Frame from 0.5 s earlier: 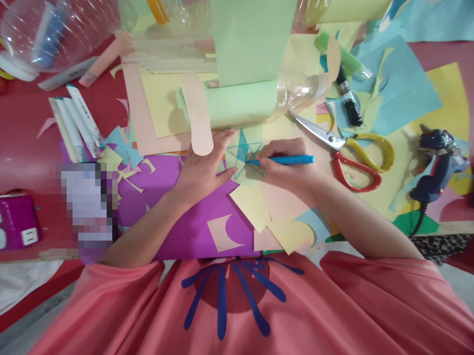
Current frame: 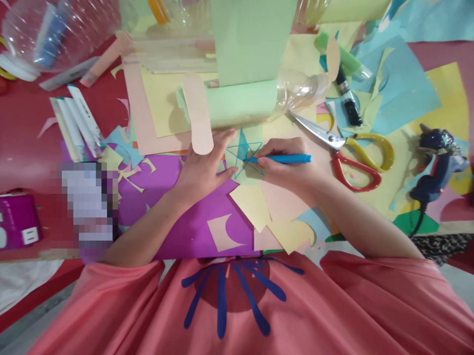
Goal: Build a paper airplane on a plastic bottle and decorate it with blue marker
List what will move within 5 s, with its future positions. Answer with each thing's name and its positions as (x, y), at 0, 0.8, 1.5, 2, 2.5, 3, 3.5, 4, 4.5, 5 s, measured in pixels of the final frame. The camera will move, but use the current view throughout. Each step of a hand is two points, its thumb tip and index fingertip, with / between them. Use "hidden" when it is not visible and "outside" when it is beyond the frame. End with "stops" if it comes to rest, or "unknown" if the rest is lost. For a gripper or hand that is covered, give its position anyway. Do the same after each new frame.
blue marker: (281, 159) (285, 154) (288, 151) (288, 150) (287, 157) (287, 152) stops
right hand: (254, 160)/(263, 167) (261, 152)/(267, 157) (265, 149)/(270, 157) (264, 147)/(270, 157) (262, 157)/(269, 166) (265, 149)/(270, 158) (263, 146)/(271, 158) (266, 151)/(272, 161) (265, 153)/(272, 164) (262, 149)/(272, 161)

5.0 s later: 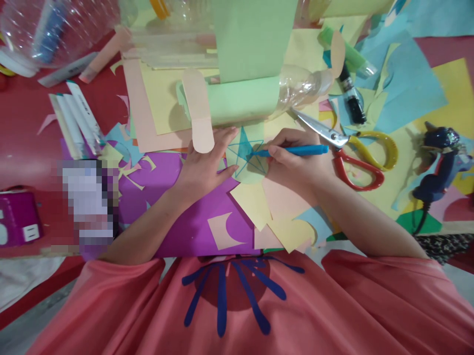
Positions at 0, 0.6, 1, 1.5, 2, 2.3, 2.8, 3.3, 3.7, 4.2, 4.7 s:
blue marker: (293, 151) (277, 162) (274, 164) (274, 171) (277, 163) (276, 162) (275, 169) (278, 164) (276, 162) (275, 172) (279, 161)
right hand: (263, 147)/(273, 159) (254, 161)/(255, 163) (253, 164)/(253, 168) (251, 172)/(255, 180) (255, 161)/(255, 161) (256, 162)/(255, 162) (254, 168)/(257, 176) (258, 163)/(260, 170) (257, 160)/(260, 167) (253, 171)/(260, 181) (259, 159)/(261, 165)

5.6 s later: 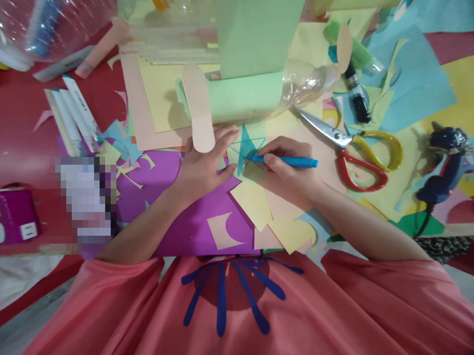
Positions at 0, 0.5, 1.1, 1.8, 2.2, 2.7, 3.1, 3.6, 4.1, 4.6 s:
blue marker: (284, 161) (281, 165) (285, 161) (286, 160) (289, 160) (285, 162) (286, 162) (287, 161) (282, 166) (292, 154)
right hand: (263, 158)/(261, 161) (260, 163)/(262, 172) (265, 158)/(266, 166) (265, 155)/(268, 166) (266, 155)/(270, 167) (265, 160)/(267, 168) (266, 159)/(266, 168) (267, 157)/(268, 168) (260, 163)/(260, 172) (261, 154)/(264, 163)

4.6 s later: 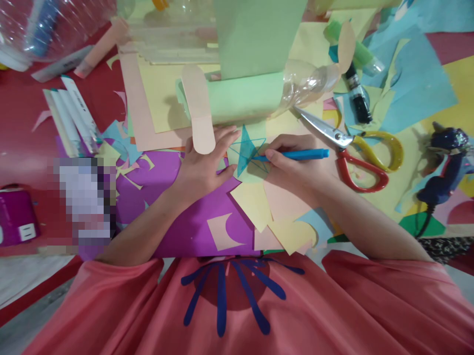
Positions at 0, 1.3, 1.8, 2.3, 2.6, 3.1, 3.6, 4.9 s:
blue marker: (293, 155) (292, 155) (293, 154) (294, 153) (294, 155) (296, 151) (303, 148) (297, 149)
right hand: (261, 154)/(264, 163) (264, 154)/(274, 165) (264, 151)/(273, 162) (267, 152)/(273, 163) (267, 154)/(275, 164) (271, 148)/(278, 159) stops

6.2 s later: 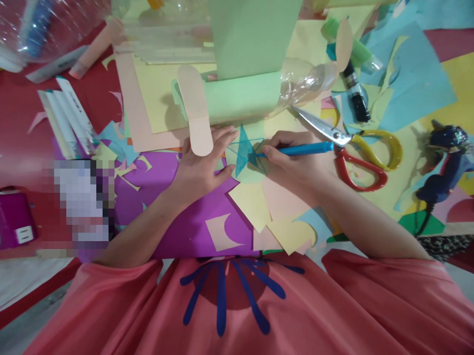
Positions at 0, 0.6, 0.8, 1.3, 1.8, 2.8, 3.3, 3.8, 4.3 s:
right hand: (263, 149)/(273, 160) (265, 153)/(278, 165) (263, 157)/(276, 167) (262, 147)/(271, 159) (262, 149)/(273, 161) (265, 153)/(278, 164) (266, 152)/(280, 164) (268, 161)/(281, 170) (268, 154)/(280, 164)

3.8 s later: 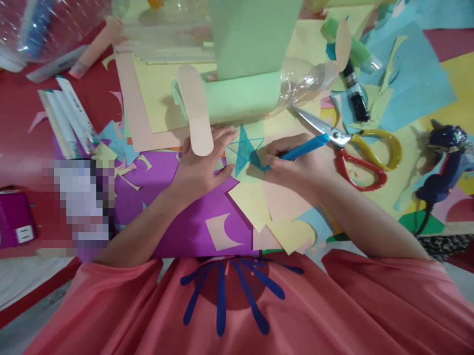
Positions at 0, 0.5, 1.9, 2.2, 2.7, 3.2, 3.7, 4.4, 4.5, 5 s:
blue marker: (297, 152) (298, 150) (290, 145) (287, 146) (287, 147) (290, 148) (291, 148) (293, 145) (295, 144) (292, 149)
left hand: (230, 165)/(238, 135) (230, 165)/(237, 136) (231, 163)/(246, 150) (233, 164)/(246, 155) stops
right hand: (268, 161)/(280, 170) (268, 153)/(280, 164) (266, 144)/(265, 143) (264, 146)/(260, 146) (264, 148)/(261, 147) (266, 148)/(262, 150) (267, 148)/(265, 149) (272, 146)/(267, 147) (273, 143)/(269, 144) (270, 149)/(268, 151)

